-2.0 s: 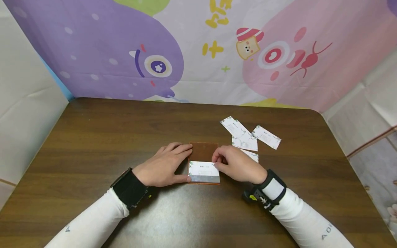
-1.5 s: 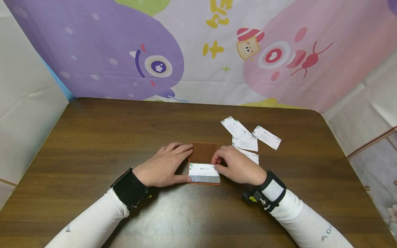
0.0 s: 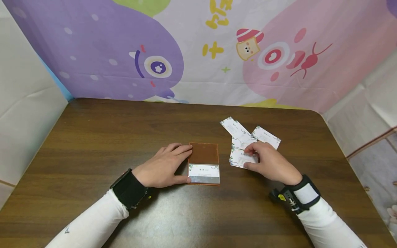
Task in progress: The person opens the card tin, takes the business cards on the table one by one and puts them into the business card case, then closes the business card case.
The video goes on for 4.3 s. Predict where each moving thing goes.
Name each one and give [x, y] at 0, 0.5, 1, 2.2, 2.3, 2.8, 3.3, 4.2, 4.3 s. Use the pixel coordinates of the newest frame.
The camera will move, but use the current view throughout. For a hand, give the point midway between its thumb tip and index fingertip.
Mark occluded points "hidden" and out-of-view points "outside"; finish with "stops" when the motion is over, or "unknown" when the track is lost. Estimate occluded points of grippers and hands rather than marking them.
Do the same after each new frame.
white floral business card: [243, 158] [244, 159] [244, 159] [244, 158] [244, 157] [239, 153] [233, 149] [216, 149] [215, 150]
right hand: [240, 158] [247, 158] [248, 160] [252, 153] [252, 152] [249, 147] [242, 143] [226, 142] [224, 142]

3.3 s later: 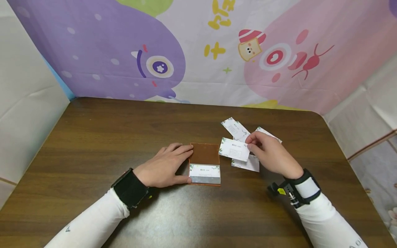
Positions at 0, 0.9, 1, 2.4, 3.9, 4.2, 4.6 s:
white floral business card: [234, 149] [218, 149] [216, 150] [205, 161] [205, 171] stops
right hand: [243, 144] [227, 142] [225, 143] [214, 152] [213, 164] stops

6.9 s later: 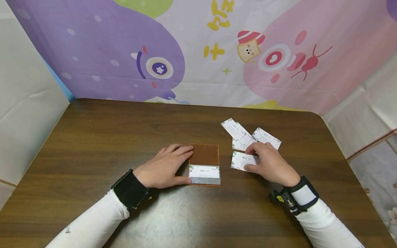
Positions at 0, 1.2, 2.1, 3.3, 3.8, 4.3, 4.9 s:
white floral business card: [244, 162] [237, 157] [221, 155] [204, 162] [204, 169] stops
right hand: [242, 159] [237, 149] [221, 146] [204, 153] [204, 158] [205, 163] [206, 163]

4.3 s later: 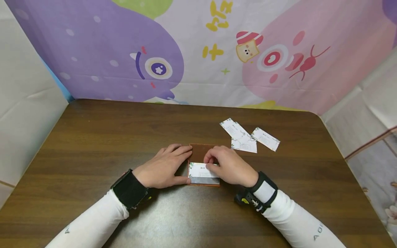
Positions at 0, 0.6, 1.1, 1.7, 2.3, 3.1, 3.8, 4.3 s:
right hand: [205, 163] [205, 162] [209, 155] [222, 138] [232, 129] [232, 131] [233, 127] [235, 125]

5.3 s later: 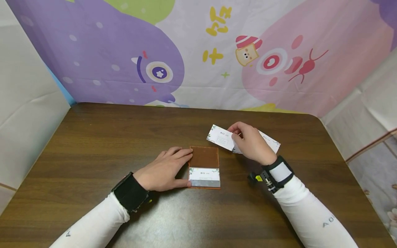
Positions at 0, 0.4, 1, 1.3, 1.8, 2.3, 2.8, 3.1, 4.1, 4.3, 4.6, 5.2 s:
white floral business card: [221, 138] [217, 143] [209, 154] [206, 158] [205, 163] [204, 169] [204, 172] stops
right hand: [227, 133] [223, 137] [214, 146] [211, 150] [210, 155] [209, 159] [210, 162] [210, 163] [209, 167] [209, 167] [211, 164] [224, 152]

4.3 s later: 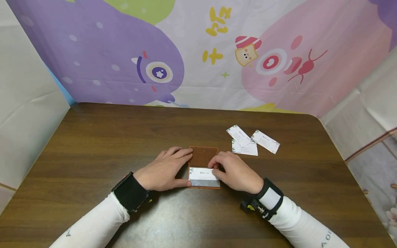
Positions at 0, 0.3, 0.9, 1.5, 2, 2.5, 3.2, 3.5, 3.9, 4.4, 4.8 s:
white floral business card: [239, 136] [239, 136] [239, 136] [239, 136] [239, 135] [238, 136] [238, 134] [238, 134] [237, 133] [232, 135] [226, 139]
right hand: [209, 167] [211, 164] [223, 152] [236, 139] [239, 134] [237, 136] [238, 133] [241, 130] [242, 129] [236, 130] [230, 133]

